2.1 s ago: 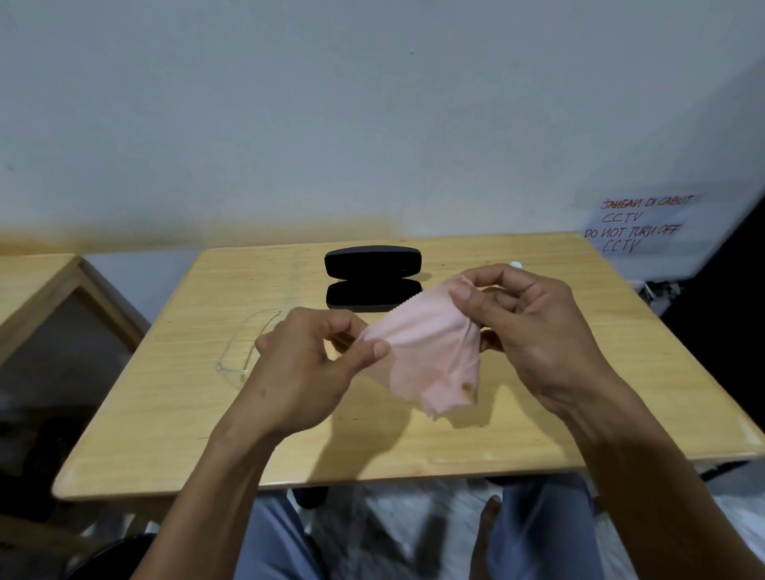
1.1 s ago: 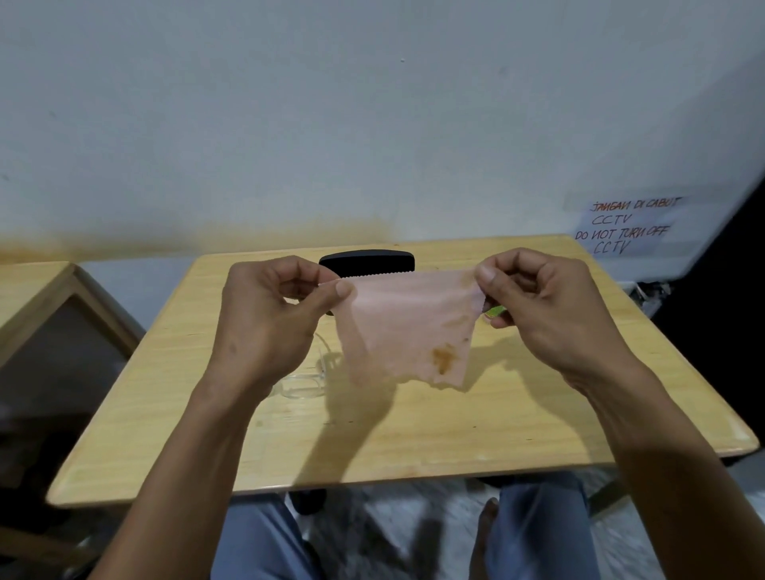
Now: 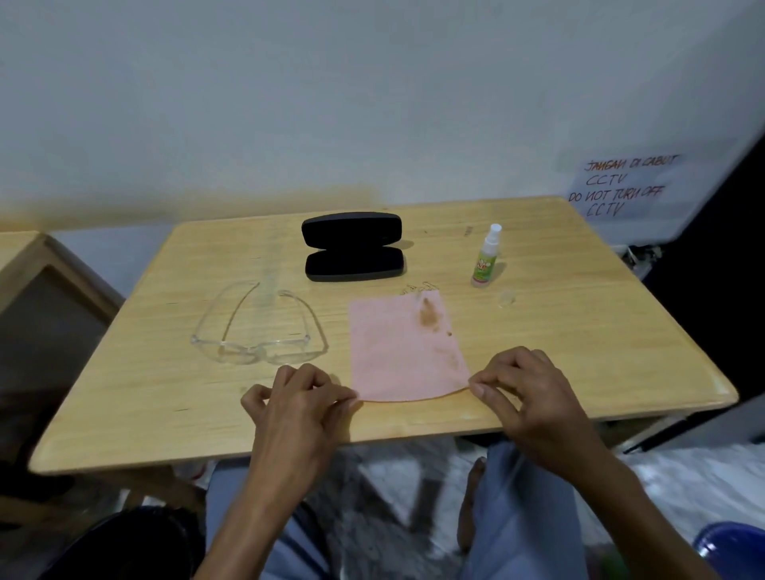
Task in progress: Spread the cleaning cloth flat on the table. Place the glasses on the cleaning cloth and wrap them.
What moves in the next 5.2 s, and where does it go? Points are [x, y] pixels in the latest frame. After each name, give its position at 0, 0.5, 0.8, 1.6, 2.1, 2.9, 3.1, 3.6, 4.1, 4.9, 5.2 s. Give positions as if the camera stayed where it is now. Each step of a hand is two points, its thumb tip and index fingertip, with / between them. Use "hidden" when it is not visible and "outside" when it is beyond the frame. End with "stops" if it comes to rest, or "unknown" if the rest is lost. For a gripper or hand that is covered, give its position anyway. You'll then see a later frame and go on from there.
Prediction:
pink cleaning cloth: [404, 347] [402, 350] [402, 350] [402, 350] [402, 350] [402, 350] [402, 350] [402, 350] [402, 350] [406, 348] [409, 362]
clear-framed glasses: [259, 347] [259, 347] [259, 347] [318, 345] [417, 334] [409, 346] stops
left hand: [358, 396]/[360, 401] [343, 376]/[340, 362] [209, 302]/[197, 306] [272, 321]/[271, 316] [357, 323]/[355, 321] [357, 345]/[352, 341] [361, 346]/[356, 344] [360, 344]/[353, 343] [332, 304]/[331, 299] [351, 311]/[352, 314] [350, 338]/[354, 343]
right hand: [479, 388]/[472, 386] [457, 364]/[457, 357] [348, 311]/[352, 317] [374, 306]/[371, 303] [464, 306]/[462, 305] [460, 326]/[460, 324] [460, 325]/[459, 322] [454, 325]/[454, 312] [460, 294]/[457, 292] [448, 302]/[451, 309] [460, 327]/[461, 339]

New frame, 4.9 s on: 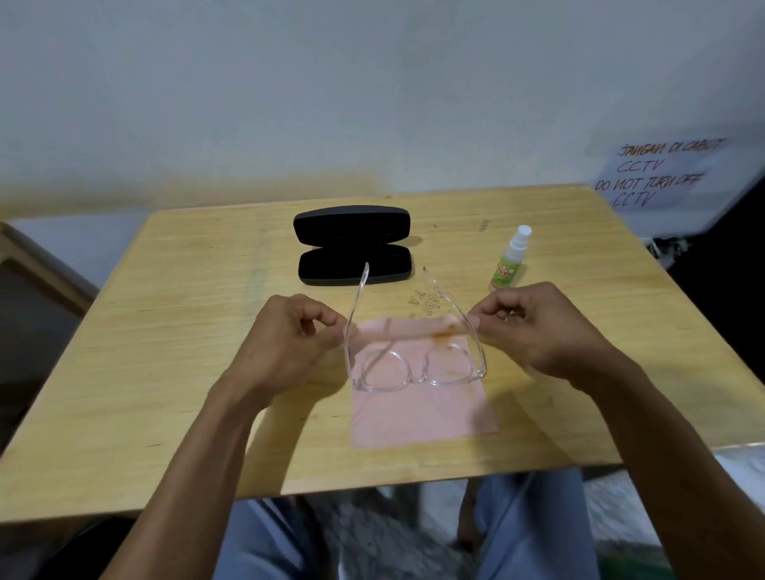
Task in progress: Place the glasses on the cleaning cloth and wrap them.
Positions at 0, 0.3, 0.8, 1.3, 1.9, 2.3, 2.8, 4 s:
pink cleaning cloth: [418, 380] [420, 393] [420, 396] [417, 398] [416, 375] [420, 371] [419, 371] [426, 374]
left hand: [351, 328]/[353, 333] [351, 360]/[355, 367] [324, 375]/[324, 383] [369, 435]/[364, 419] [355, 375]/[353, 374] [342, 358]/[347, 379] [350, 363]/[342, 346] [385, 360]/[386, 359]
right hand: [466, 319]/[469, 328] [479, 349]/[481, 364] [512, 369]/[509, 377] [483, 436]/[480, 423] [484, 366]/[489, 368] [482, 350]/[484, 367] [494, 361]/[497, 337] [481, 377]/[490, 329]

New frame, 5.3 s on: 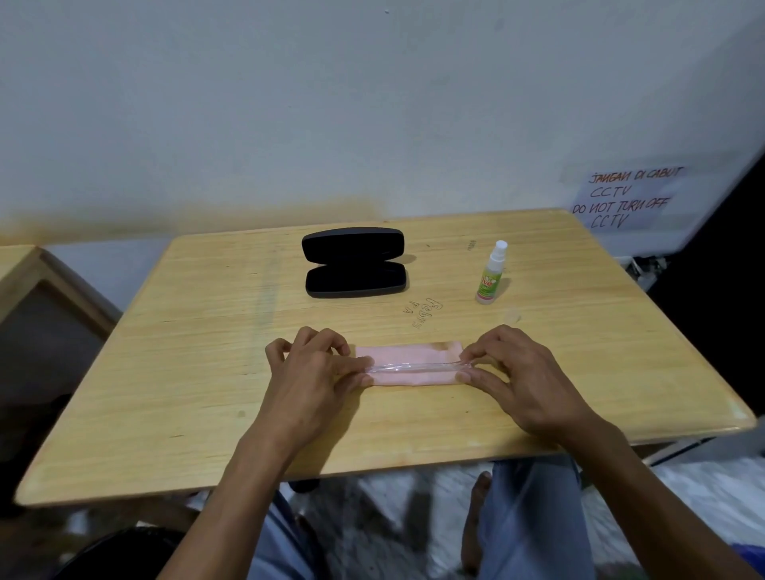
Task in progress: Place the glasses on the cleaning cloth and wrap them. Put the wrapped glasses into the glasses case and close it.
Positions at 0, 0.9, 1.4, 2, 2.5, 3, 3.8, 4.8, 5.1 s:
pink cleaning cloth: [411, 365] [402, 358] [355, 272] [356, 274] [355, 277] [357, 277] [356, 278] hidden hidden
clear-framed glasses: [411, 366] [403, 359] [356, 273] [357, 277] [356, 279] [358, 277] [356, 276] hidden hidden
black glasses case: [355, 262] [355, 262] [355, 262] [355, 262] [355, 262] [355, 262] [355, 263] [356, 279] [357, 278]
left hand: [373, 371]/[377, 353] [362, 362]/[363, 352] [322, 273]/[325, 270] [326, 277]/[317, 272] [324, 277]/[325, 275] [323, 276]/[325, 265] [312, 228]/[311, 244] [315, 277]/[312, 263] [321, 283]/[315, 263]
right hand: [461, 376]/[460, 361] [447, 361]/[450, 358] [395, 269]/[398, 271] [390, 278]/[395, 278] [391, 278]/[394, 277] [392, 278]/[394, 262] [393, 225]/[397, 245] [397, 273]/[398, 258] [388, 287]/[392, 259]

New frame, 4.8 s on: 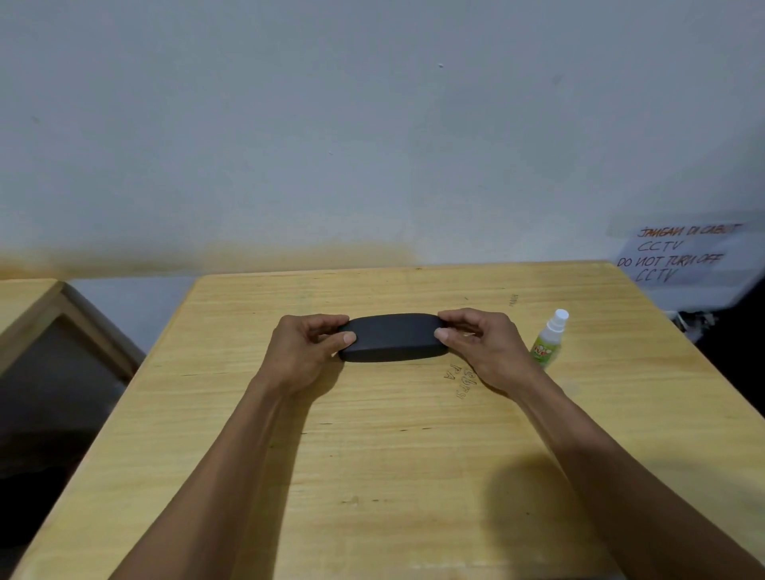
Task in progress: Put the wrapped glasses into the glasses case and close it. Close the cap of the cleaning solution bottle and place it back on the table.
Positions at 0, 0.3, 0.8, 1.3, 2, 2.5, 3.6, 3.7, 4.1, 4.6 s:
black glasses case: [393, 337] [394, 337] [391, 326] [370, 273] stops
small spray bottle with green label: [549, 341] [549, 341] [549, 341] [549, 341] [549, 341] [549, 341] [551, 342] [545, 340] [528, 350] [526, 360]
small clear bottle cap: [570, 390] [570, 390] [570, 390] [570, 390] [570, 390] [570, 390] [570, 390] [570, 390] [570, 389] [598, 332]
left hand: [350, 335]/[347, 318] [357, 344]/[350, 319] [360, 345]/[350, 312] [344, 283]/[336, 260] [349, 291]/[331, 257] [418, 365]/[403, 336] [566, 348]/[562, 323] [561, 346]/[557, 320] [544, 356]/[541, 324] [539, 367]/[530, 340]
right hand: [439, 334]/[439, 315] [430, 350]/[433, 317] [423, 338]/[428, 305] [394, 280]/[400, 257] [402, 286]/[413, 257] [509, 396]/[510, 380] [559, 399]/[574, 372] [551, 397]/[566, 365] [553, 386]/[560, 380] [578, 342]/[598, 322]

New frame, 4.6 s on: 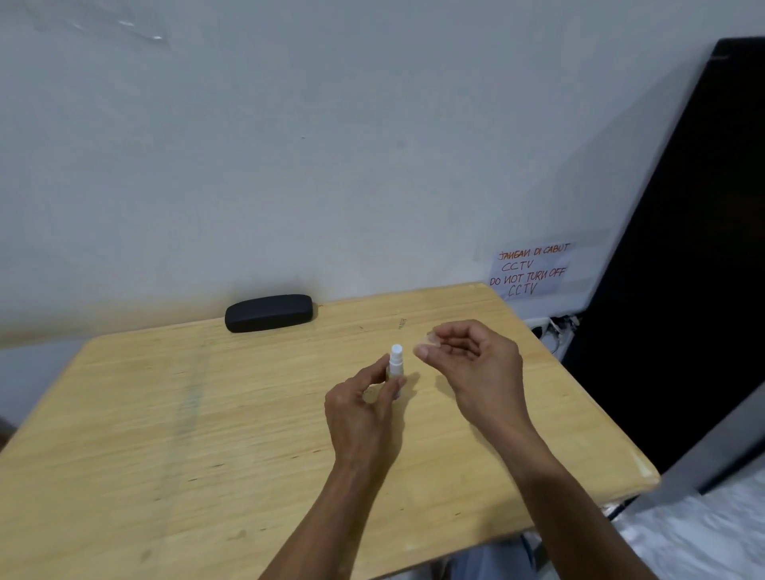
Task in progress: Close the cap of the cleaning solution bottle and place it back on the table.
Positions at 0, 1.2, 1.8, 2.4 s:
small spray bottle with green label: [396, 373] [392, 376] [364, 325] [347, 293]
small clear bottle cap: [430, 340] [393, 354] [363, 300] [344, 273]
left hand: [402, 377]/[393, 355] [393, 378]/[393, 361] [288, 377]/[277, 364] [288, 378]/[276, 361]
right hand: [419, 350]/[433, 332] [390, 362]/[391, 348] [359, 311]/[362, 291] [345, 281]/[347, 264]

